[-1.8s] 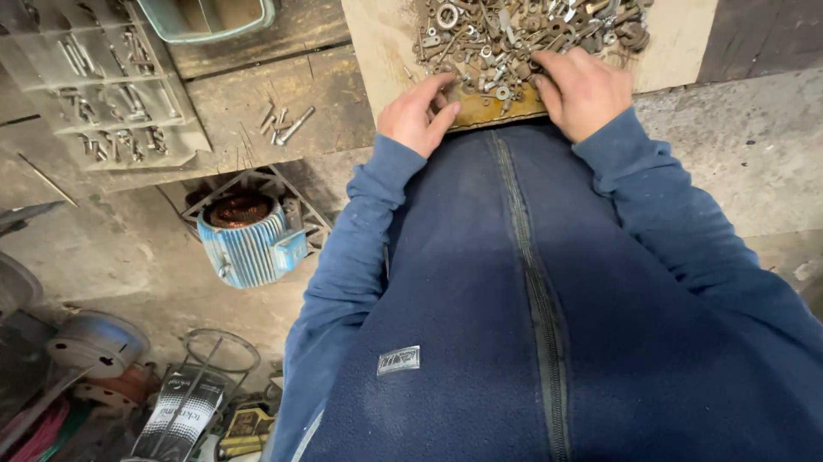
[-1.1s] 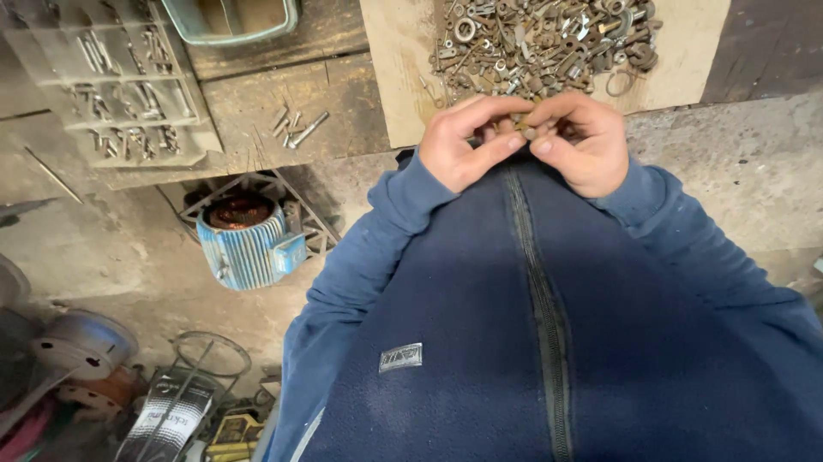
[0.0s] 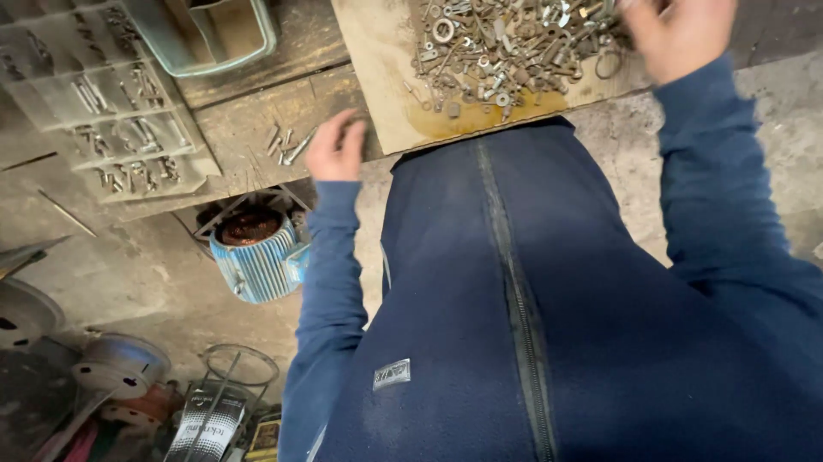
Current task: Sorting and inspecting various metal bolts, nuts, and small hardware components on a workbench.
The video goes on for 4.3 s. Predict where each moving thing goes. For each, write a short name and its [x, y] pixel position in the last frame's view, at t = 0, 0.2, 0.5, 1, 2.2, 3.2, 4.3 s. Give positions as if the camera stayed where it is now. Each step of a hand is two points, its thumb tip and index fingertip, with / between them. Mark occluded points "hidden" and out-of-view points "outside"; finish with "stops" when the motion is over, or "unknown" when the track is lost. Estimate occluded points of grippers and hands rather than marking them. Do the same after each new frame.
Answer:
small dark nut: [350, 132] [327, 133] [330, 125] stops
long brass-coloured bolt: hidden hidden hidden [567, 51] [487, 130] [492, 145] [478, 154]
large grey washer: [595, 8] [595, 8] outside [535, 42] [442, 146] [439, 151] [433, 155]
metal sleeve nut: hidden hidden hidden [593, 56] [519, 121] [526, 135] [593, 126]
left hand: [360, 125]/[354, 110] [330, 142]/[322, 128] [337, 130]/[321, 112] [470, 107]/[467, 69] [448, 116]/[456, 148] [454, 120]/[452, 171] [436, 124]/[452, 173]
right hand: outside outside outside [545, 62]/[580, 43] [509, 153]/[515, 85] [516, 141]/[509, 132] [627, 125]/[566, 123]

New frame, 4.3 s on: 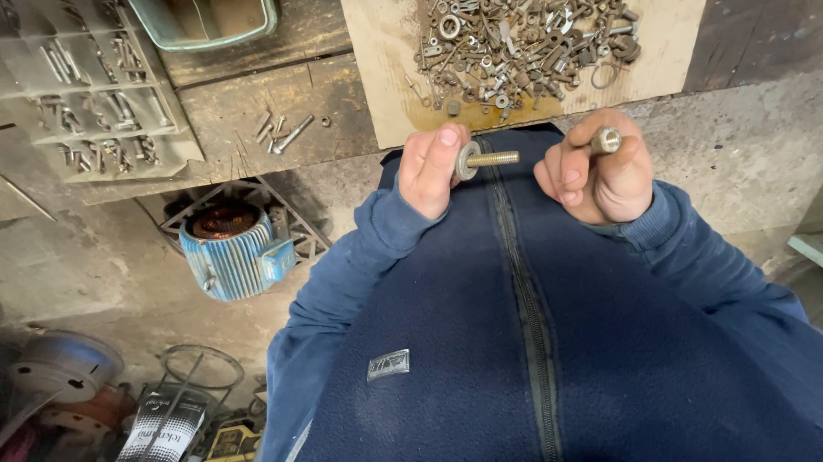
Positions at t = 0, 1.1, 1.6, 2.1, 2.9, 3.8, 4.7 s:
long brass-coloured bolt: [490, 159] [504, 152] [561, 123] [612, 101] [492, 160] [424, 131] [476, 131]
large grey washer: [467, 160] [491, 152] [569, 119] [624, 95] [502, 166] [599, 0] outside
left hand: [450, 125]/[461, 176] [468, 127]/[494, 147] [545, 82]/[556, 144] [605, 62]/[601, 130] [490, 159]/[494, 149] [417, 142]/[412, 119] [465, 120]/[459, 98]
right hand: [641, 143]/[581, 136] outside unknown

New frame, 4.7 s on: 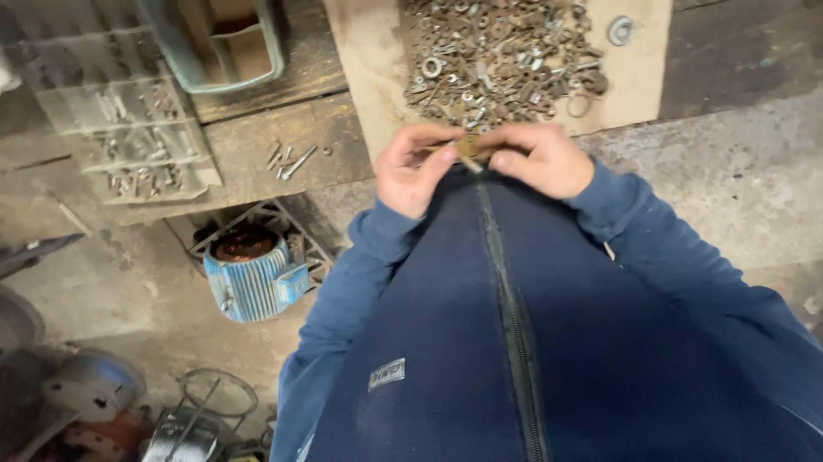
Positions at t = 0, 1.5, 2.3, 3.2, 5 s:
long brass-coloured bolt: [468, 160] hidden [304, 133] [305, 150] [305, 150]
left hand: [454, 150]/[449, 132] [449, 178]/[448, 154] [297, 144]/[288, 134] [341, 165]/[333, 161] [574, 147]/[566, 120]
right hand: [502, 155]/[488, 144] [454, 178]/[444, 161] [436, 188]/[431, 169] [445, 182]/[442, 165] unknown

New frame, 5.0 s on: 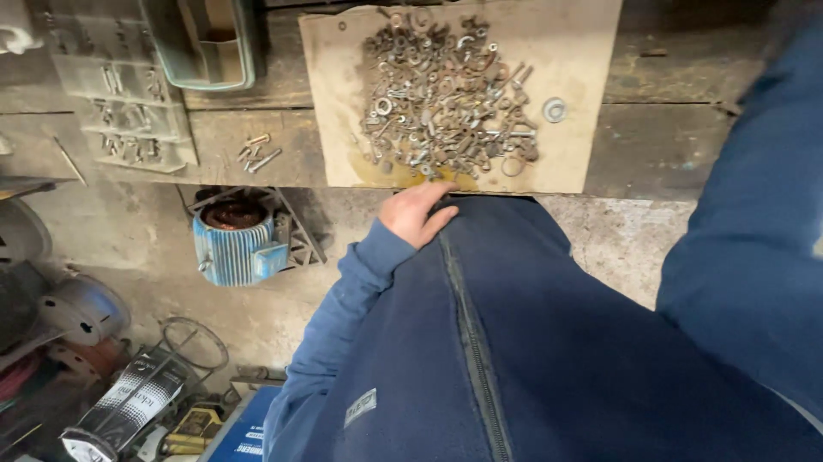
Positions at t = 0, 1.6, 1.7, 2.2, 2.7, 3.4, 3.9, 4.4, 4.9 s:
short silver bolt: hidden hidden hidden hidden [357, 192] [350, 215] [351, 224] [342, 241] [342, 236]
small silver nut: hidden hidden hidden hidden [360, 190] [355, 213] [354, 218] [347, 239] [346, 234]
left hand: [453, 211]/[453, 186] [381, 211]/[386, 193] [387, 207]/[393, 195] [393, 191]/[395, 178] [371, 192]/[371, 176] [373, 204]/[386, 189] [370, 214]/[382, 205] [366, 229]/[372, 229] [366, 229]/[374, 221]

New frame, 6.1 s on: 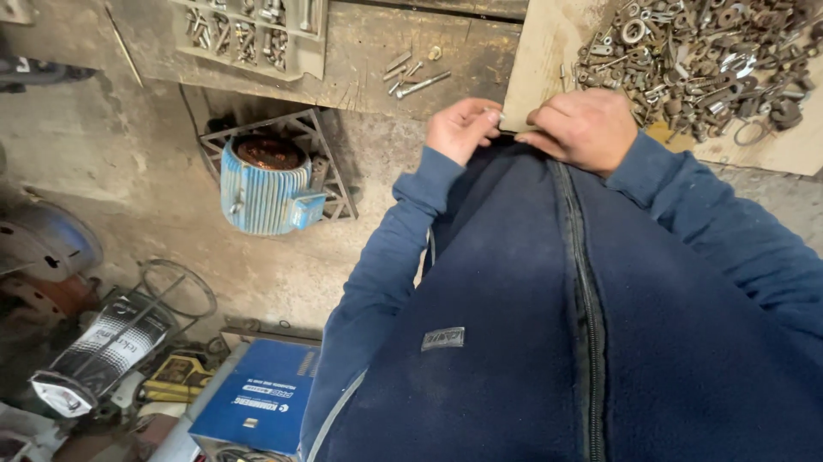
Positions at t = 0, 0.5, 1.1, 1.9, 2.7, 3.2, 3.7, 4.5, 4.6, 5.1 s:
short silver bolt: [498, 118] hidden hidden [448, 76] stops
round metal cap with a hole: hidden hidden hidden [591, 78] [637, 167] [622, 161] [622, 151] [609, 156] [610, 156] [606, 149]
left hand: [492, 117]/[495, 108] [471, 96]/[465, 84] [472, 96]/[469, 85] [487, 108]/[494, 88] [642, 168]/[659, 162] [634, 167]/[647, 146] [621, 162]/[625, 137] [607, 166]/[613, 142] [610, 168]/[615, 142] [601, 169]/[605, 152]
right hand: [526, 130]/[536, 119] [547, 132]/[555, 126] [597, 128]/[603, 121] [592, 87]/[599, 70] [636, 174]/[614, 162] [629, 166]/[606, 158] [618, 161]/[617, 144] [609, 169]/[624, 151] stops

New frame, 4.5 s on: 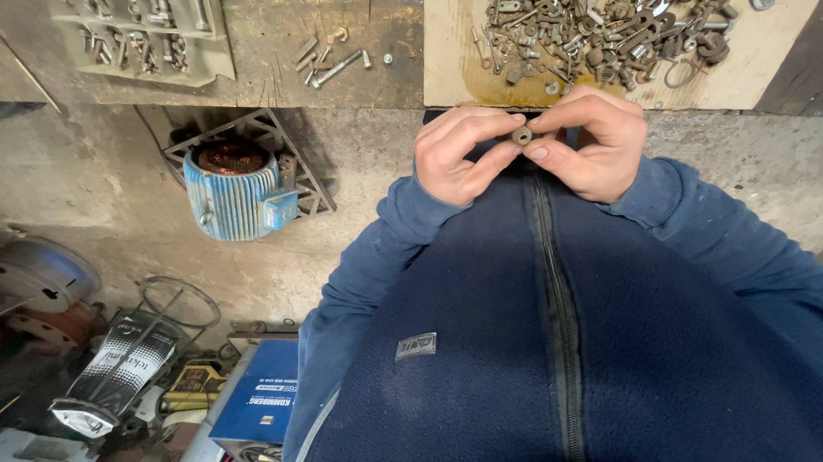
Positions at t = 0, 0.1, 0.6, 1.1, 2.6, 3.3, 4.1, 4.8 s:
round metal cap with a hole: [522, 135] [522, 134] [519, 127] [518, 122] [530, 141] [662, 105] outside outside
left hand: [520, 146]/[516, 121] [523, 148]/[519, 121] [513, 150]/[518, 130] [507, 141]/[526, 119] [530, 147]/[547, 119] [610, 166]/[636, 85] outside/[767, 153] outside
right hand: [528, 147]/[540, 126] [527, 148]/[541, 124] [528, 145]/[540, 127] [532, 141]/[552, 118] [529, 143]/[527, 129] [664, 111]/[664, 86] outside outside

